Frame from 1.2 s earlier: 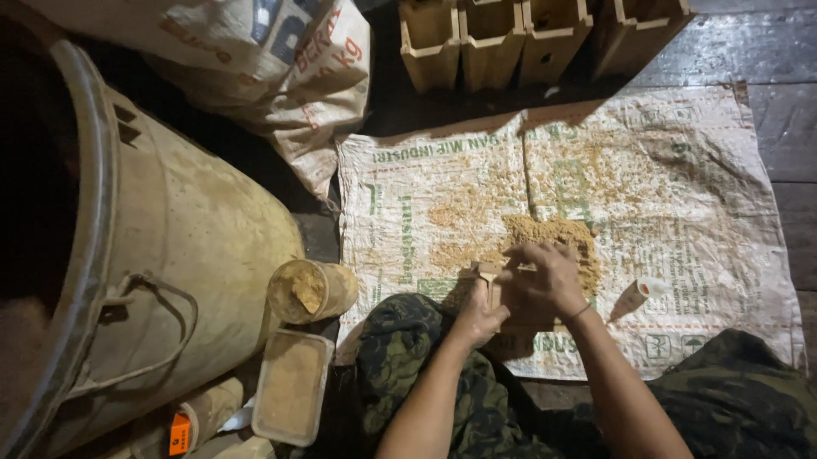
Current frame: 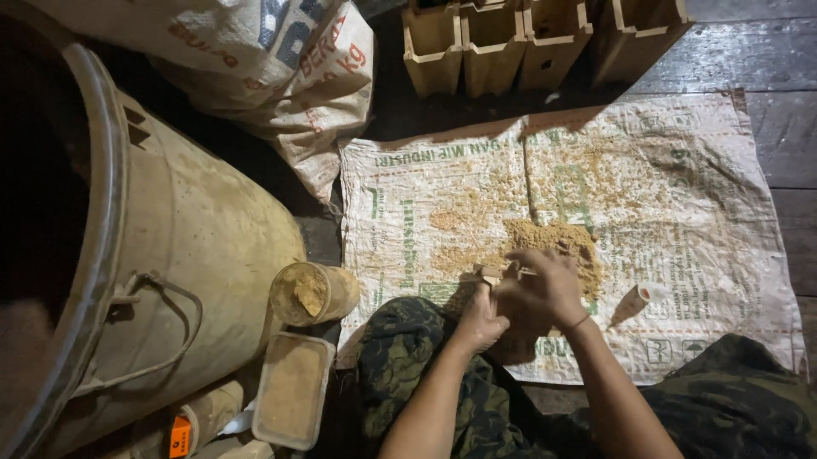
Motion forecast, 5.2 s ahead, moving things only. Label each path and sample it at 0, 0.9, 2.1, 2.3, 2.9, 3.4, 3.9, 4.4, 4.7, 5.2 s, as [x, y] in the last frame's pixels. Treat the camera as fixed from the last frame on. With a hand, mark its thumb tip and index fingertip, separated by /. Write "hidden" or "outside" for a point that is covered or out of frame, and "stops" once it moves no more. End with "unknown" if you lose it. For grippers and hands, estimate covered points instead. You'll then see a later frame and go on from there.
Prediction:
left hand: [499, 327]/[499, 289] [509, 323]/[493, 295] [515, 320]/[495, 294] [501, 320]/[493, 299] [502, 319]/[498, 289] [521, 324]/[493, 281] [515, 323]/[499, 288] [503, 320]/[494, 305] [503, 321]/[502, 296] [520, 320]/[499, 297]
right hand: [507, 288]/[509, 260] [555, 261]/[556, 260] [586, 263]/[585, 260] [526, 275]/[523, 266] [501, 265]/[501, 249] [577, 252]/[573, 248] [533, 273]/[529, 272] [497, 272]/[506, 259] [499, 278]/[503, 253] [526, 270]/[530, 266]

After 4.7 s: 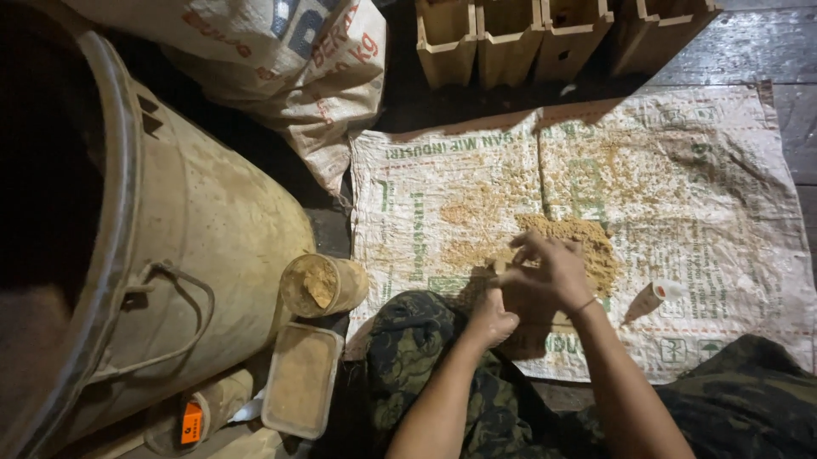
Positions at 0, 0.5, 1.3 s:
left hand: [511, 319]/[511, 294] [530, 318]/[508, 295] [536, 316]/[509, 292]
right hand: [509, 276]/[513, 251] [536, 268]/[541, 264] [567, 268]/[572, 264]

